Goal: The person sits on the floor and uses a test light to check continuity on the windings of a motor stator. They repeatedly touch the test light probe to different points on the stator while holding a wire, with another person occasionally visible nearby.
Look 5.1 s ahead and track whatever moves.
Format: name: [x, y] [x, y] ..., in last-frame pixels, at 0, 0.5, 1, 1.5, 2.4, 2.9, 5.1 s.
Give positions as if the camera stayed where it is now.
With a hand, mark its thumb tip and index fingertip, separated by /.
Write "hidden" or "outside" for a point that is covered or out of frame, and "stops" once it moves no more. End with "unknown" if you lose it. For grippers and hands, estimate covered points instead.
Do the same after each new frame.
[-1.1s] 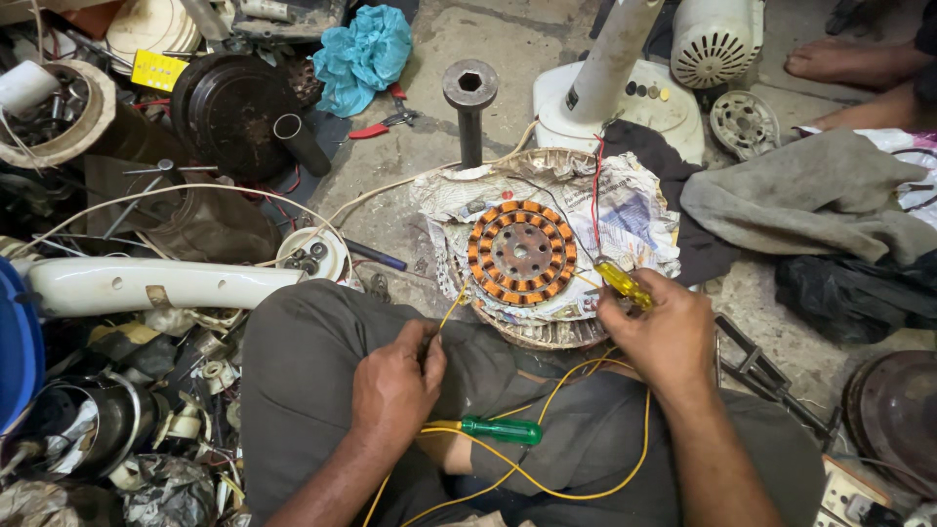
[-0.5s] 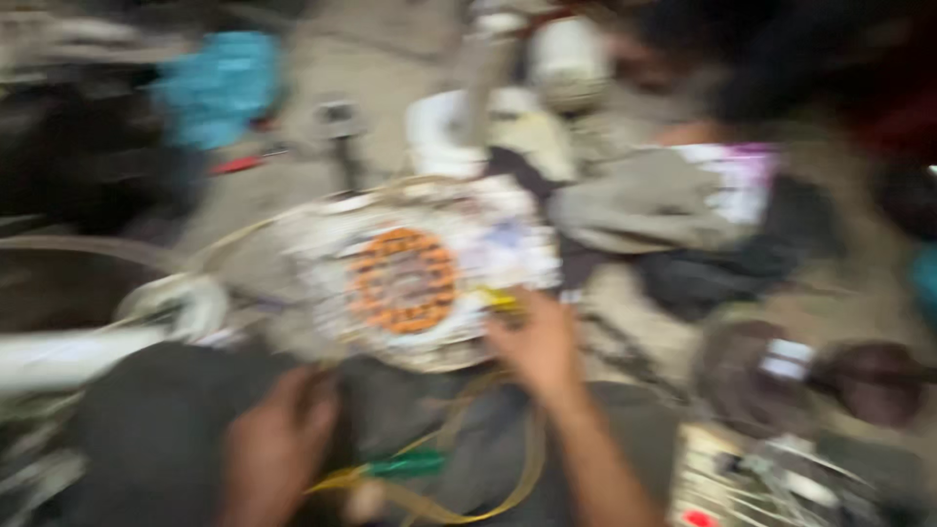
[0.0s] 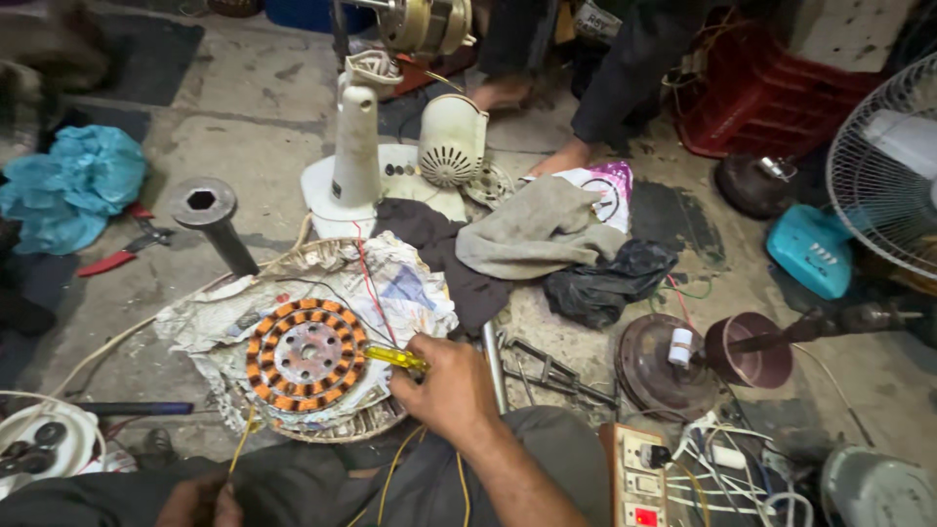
yellow-handled tester screwdriver: [394, 357] [393, 357] [408, 349] [408, 357] [412, 362] [411, 360] [448, 329]
yellow test lead wire: [236, 460] [233, 459] [240, 457] [239, 457] [241, 459] [258, 466] [188, 449]
left hand: [232, 456]/[224, 444] [234, 447]/[226, 444] [236, 482]/[228, 478] [236, 486]/[229, 481] [241, 486]/[233, 476] [252, 492]/[245, 480] [189, 468]/[176, 456]
right hand: [393, 373]/[409, 359] [393, 375]/[408, 354] [398, 365]/[412, 341] [397, 373]/[409, 356] [402, 381]/[413, 361] [404, 382]/[411, 360] [427, 348]/[426, 338]

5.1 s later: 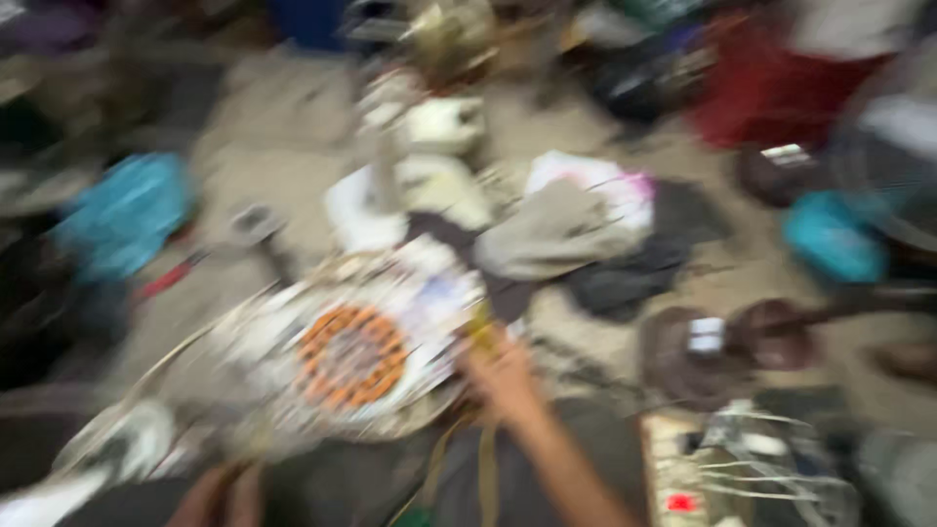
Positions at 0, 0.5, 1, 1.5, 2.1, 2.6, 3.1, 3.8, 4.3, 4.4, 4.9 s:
yellow-handled tester screwdriver: [480, 328] [471, 340] [466, 349] [451, 361] stops
yellow test lead wire: [246, 451] [300, 458] [305, 468] [305, 469] [308, 469] [308, 467] [305, 464] [309, 464] [301, 461] stops
left hand: [248, 469]/[236, 458] [296, 478]/[291, 463] [300, 491]/[294, 480] [301, 492]/[295, 481] [304, 493]/[296, 482] [302, 491]/[295, 478] [301, 488]/[295, 474] [303, 490]/[297, 475] [297, 486]/[291, 470] stops
right hand: [461, 347]/[459, 338] [445, 364]/[449, 348] [440, 371]/[447, 358] [438, 381]/[450, 371] stops

